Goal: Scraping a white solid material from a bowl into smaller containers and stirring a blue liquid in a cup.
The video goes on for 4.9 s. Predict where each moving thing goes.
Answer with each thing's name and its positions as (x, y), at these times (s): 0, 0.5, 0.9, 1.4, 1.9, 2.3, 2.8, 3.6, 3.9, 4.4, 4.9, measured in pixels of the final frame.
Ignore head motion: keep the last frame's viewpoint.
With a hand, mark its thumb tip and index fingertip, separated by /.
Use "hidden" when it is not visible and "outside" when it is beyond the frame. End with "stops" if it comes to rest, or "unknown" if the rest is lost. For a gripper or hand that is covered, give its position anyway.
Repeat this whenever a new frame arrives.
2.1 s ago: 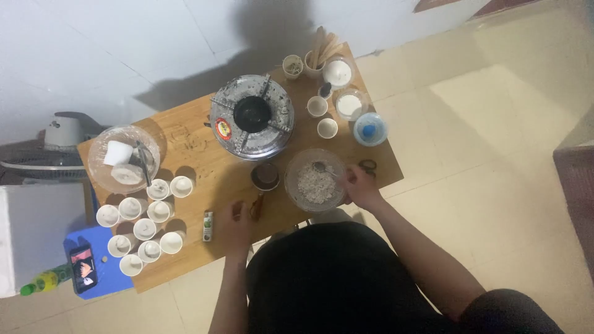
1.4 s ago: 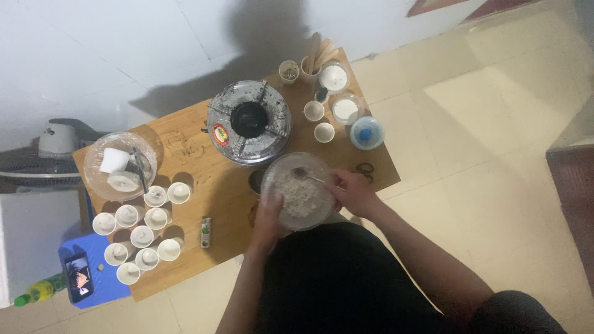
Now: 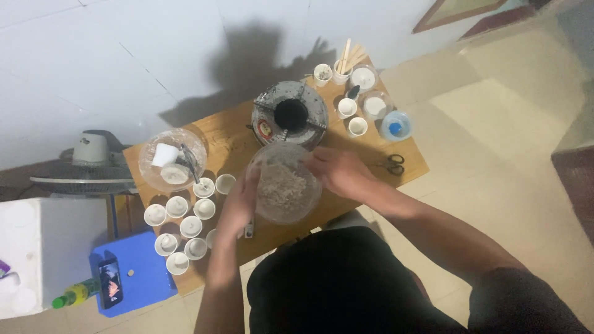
clear plastic bowl of white shavings: (284, 183) (279, 173) (284, 188) (284, 181) (287, 181) (280, 185) (275, 184) (272, 183) (262, 183) stops
metal spoon: (299, 162) (300, 175) (306, 170) (306, 174) (307, 191) (301, 196) (301, 190) (311, 183) (316, 177) (321, 174) (317, 171)
left hand: (261, 157)/(259, 157) (266, 150)/(254, 160) (267, 162)/(258, 171) (262, 161)/(255, 169) (265, 172)/(257, 170) (259, 180)/(251, 178) (253, 178)/(248, 175) (252, 175)/(244, 173) (240, 177)/(232, 176) stops
right hand: (314, 171)/(311, 172) (314, 185)/(312, 182) (313, 175)/(313, 173) (320, 175)/(321, 179) (318, 193)/(317, 201) (307, 197)/(308, 206) (311, 191)/(312, 201) (325, 184)/(324, 193) (328, 180)/(328, 187) (330, 180)/(334, 183) (321, 171)/(326, 181)

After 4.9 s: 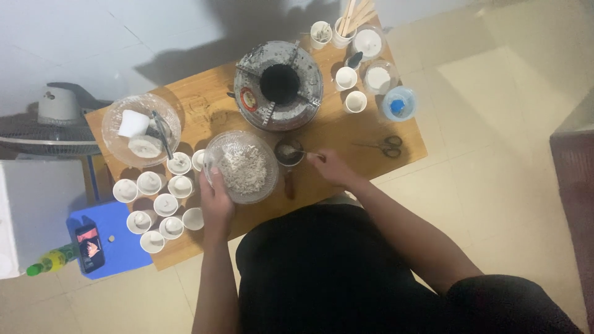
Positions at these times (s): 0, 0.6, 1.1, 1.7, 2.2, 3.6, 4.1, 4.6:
clear plastic bowl of white shavings: (240, 167) (240, 169) (241, 167) (254, 164) (269, 160) (273, 151) (274, 152) (277, 153)
metal spoon: (304, 152) (305, 150) (314, 160) (312, 152) (280, 183) (306, 167) (313, 169) (294, 168)
left hand: (213, 165)/(208, 160) (215, 169)/(207, 162) (214, 172)/(206, 166) (225, 162)/(220, 152) (245, 155)/(239, 148) (267, 148)/(243, 139) (268, 150)/(246, 142) (276, 151)/(251, 140)
right hand: (309, 153)/(314, 163) (320, 153)/(324, 153) (327, 162)/(329, 165) (329, 154)/(324, 158) (299, 189)/(302, 194) (325, 179)/(319, 176) (329, 178)/(328, 178) (303, 177)/(302, 184)

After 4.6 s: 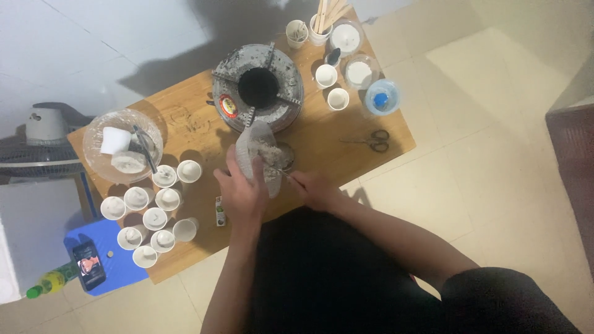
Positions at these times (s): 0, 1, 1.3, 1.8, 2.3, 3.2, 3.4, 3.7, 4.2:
clear plastic bowl of white shavings: (259, 160) (255, 161) (244, 161) (231, 161) (233, 161) (253, 159) stops
metal spoon: (281, 172) (298, 169) (292, 168) (294, 166) (298, 165) (289, 157) (282, 145) (293, 151) (300, 152)
left hand: (256, 158)/(231, 149) (251, 160)/(227, 150) (227, 164)/(206, 154) (205, 167)/(191, 156) (205, 167)/(193, 155) (227, 166)/(219, 148) stops
right hand: (290, 180)/(290, 187) (313, 180)/(312, 186) (302, 178)/(306, 185) (306, 177)/(313, 186) (311, 171)/(316, 182) (302, 163)/(300, 171) (294, 151)/(292, 160) (304, 156)/(307, 164) (314, 158)/(325, 165)

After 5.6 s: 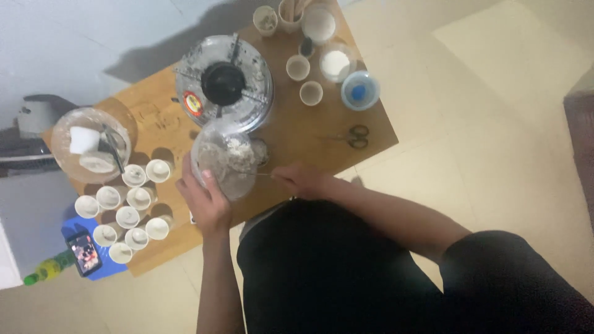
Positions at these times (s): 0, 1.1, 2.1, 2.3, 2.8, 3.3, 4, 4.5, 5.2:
metal spoon: (258, 173) (253, 165) (264, 164) (263, 167) (274, 160) (267, 149) (264, 145) (263, 157) (269, 158)
left hand: (205, 172)/(187, 154) (215, 163)/(196, 146) (218, 164)/(196, 147) (218, 164)/(198, 148) (226, 164)/(202, 144) (228, 165)/(203, 145) (228, 170)/(205, 146) (224, 171)/(202, 147) (223, 171)/(201, 146)
right hand: (274, 177)/(277, 184) (266, 169)/(264, 178) (281, 166)/(280, 173) (280, 168)/(284, 178) (285, 160)/(296, 170) (282, 153)/(282, 162) (282, 149)/(281, 157) (277, 159)/(278, 169) (284, 160)/(285, 169)

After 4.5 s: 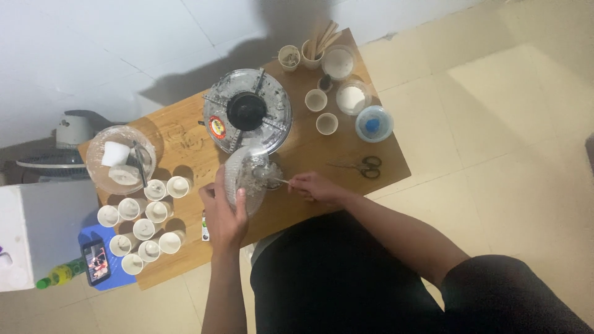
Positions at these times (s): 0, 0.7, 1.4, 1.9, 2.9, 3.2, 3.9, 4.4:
metal spoon: (278, 180) (283, 181) (285, 183) (284, 183) (270, 161) (274, 158) (276, 161) (280, 168)
left hand: (240, 190)/(223, 167) (239, 191)/(221, 166) (238, 187)/(219, 163) (227, 187)/(209, 164) (229, 183)/(214, 161) (231, 188)/(215, 164) (237, 190)/(218, 164) (243, 187)/(225, 161)
right hand: (291, 182)/(291, 192) (298, 184)/(298, 193) (301, 186)/(300, 195) (303, 185)/(301, 195) (282, 170)/(283, 181) (290, 165)/(288, 173) (292, 168)/(291, 176) (293, 174)/(292, 182)

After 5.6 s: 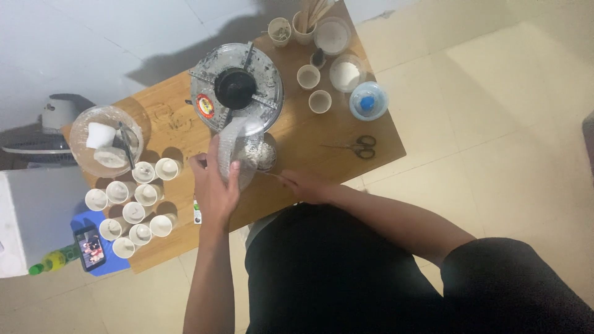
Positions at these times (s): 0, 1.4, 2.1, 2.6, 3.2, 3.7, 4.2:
metal spoon: (266, 173) (273, 174) (269, 172) (263, 168) (280, 163) (274, 161) (274, 170)
left hand: (234, 160)/(217, 137) (244, 164)/(227, 137) (244, 163)/(227, 136) (244, 162)/(227, 136) (247, 164)/(229, 135) (253, 168)/(233, 137) (257, 170)/(237, 138)
right hand: (282, 179)/(285, 189) (300, 184)/(293, 181) (280, 177)/(287, 190) (274, 170)/(276, 182) (291, 167)/(294, 179) (284, 167)/(287, 179) (287, 173)/(290, 186)

